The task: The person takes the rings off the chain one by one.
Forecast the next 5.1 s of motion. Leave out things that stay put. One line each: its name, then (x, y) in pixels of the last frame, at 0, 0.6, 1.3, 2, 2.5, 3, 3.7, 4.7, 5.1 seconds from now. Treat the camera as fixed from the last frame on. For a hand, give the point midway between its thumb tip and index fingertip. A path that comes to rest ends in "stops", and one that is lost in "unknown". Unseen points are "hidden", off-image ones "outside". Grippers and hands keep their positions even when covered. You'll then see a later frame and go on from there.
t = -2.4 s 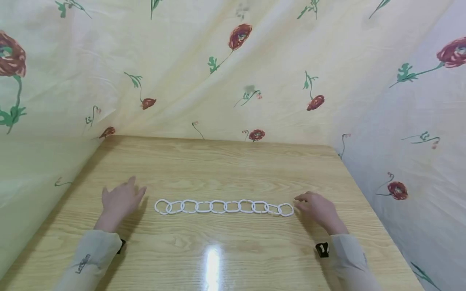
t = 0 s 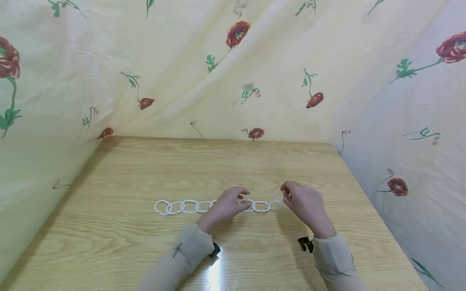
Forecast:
white plastic ring: (282, 196) (278, 193) (277, 192) (281, 193) (276, 192) (271, 190) (266, 187) (255, 187) (251, 188)
white plastic ring: (272, 202) (271, 200) (269, 199) (266, 199) (260, 194) (254, 192) (250, 190) (245, 189) (246, 190)
left hand: (258, 199) (276, 199) (279, 206) (270, 204) (262, 196) (258, 194) (254, 192) (250, 192) (249, 192)
right hand: (293, 193) (290, 189) (288, 187) (293, 188) (290, 187) (284, 185) (276, 189) (263, 191) (259, 191)

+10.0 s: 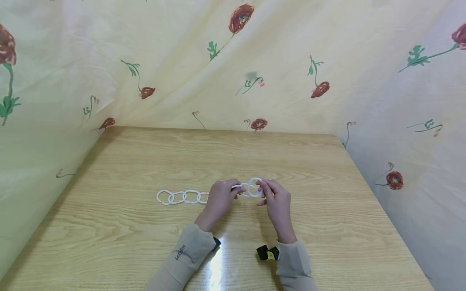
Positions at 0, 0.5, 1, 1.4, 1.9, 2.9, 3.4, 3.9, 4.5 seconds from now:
white plastic ring chain: (205, 196) (204, 197) (205, 197) (203, 195) (202, 195) (196, 196) stops
white plastic ring: (255, 188) (252, 189) (258, 187) (257, 182) (261, 182) (271, 176) (273, 178) (273, 180) (270, 181)
white plastic ring: (248, 190) (247, 191) (249, 191) (246, 188) (246, 188) (238, 189) (238, 189) (237, 187) (235, 185)
left hand: (251, 188) (251, 191) (251, 190) (249, 188) (248, 187) (241, 189) (240, 189) (240, 187) (239, 185)
right hand: (266, 182) (264, 184) (269, 181) (270, 178) (274, 177) (284, 175) (285, 177) (285, 182) (275, 182)

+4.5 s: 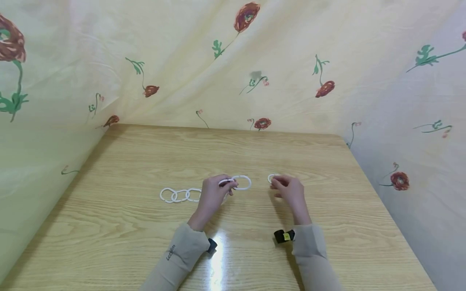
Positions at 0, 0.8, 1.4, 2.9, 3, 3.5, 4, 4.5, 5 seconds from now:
white plastic ring chain: (200, 194) (201, 194) (217, 202) stops
left hand: (245, 183) (245, 180) (247, 187) (239, 189) stops
right hand: (280, 179) (252, 184) (258, 180) (258, 182) stops

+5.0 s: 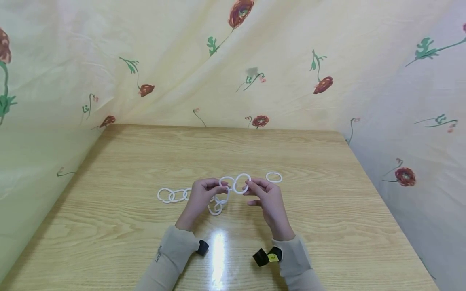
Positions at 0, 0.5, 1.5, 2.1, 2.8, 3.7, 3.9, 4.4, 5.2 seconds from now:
white plastic ring: (242, 184) (245, 180) (270, 172) (279, 172) (286, 177) (288, 183) stops
right hand: (254, 183) (258, 180) (282, 174) (291, 174) (297, 177) (300, 184) (300, 185) (300, 186) (300, 181)

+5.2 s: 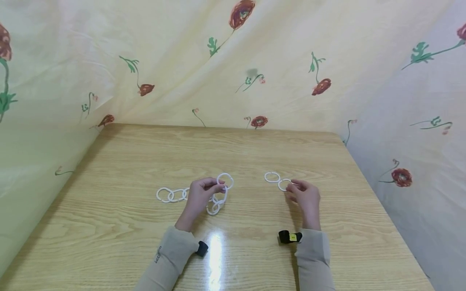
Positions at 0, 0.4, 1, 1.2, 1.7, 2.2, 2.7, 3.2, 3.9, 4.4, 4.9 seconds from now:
left hand: (231, 186) (232, 186) (234, 187) (235, 187) (236, 187) (238, 188) (240, 192) (242, 198) (239, 192) (236, 192) (234, 189)
right hand: (298, 182) (291, 180) (264, 182) (258, 184) (245, 190) (244, 190) (246, 188) (248, 187) (251, 185) (253, 183) (256, 182)

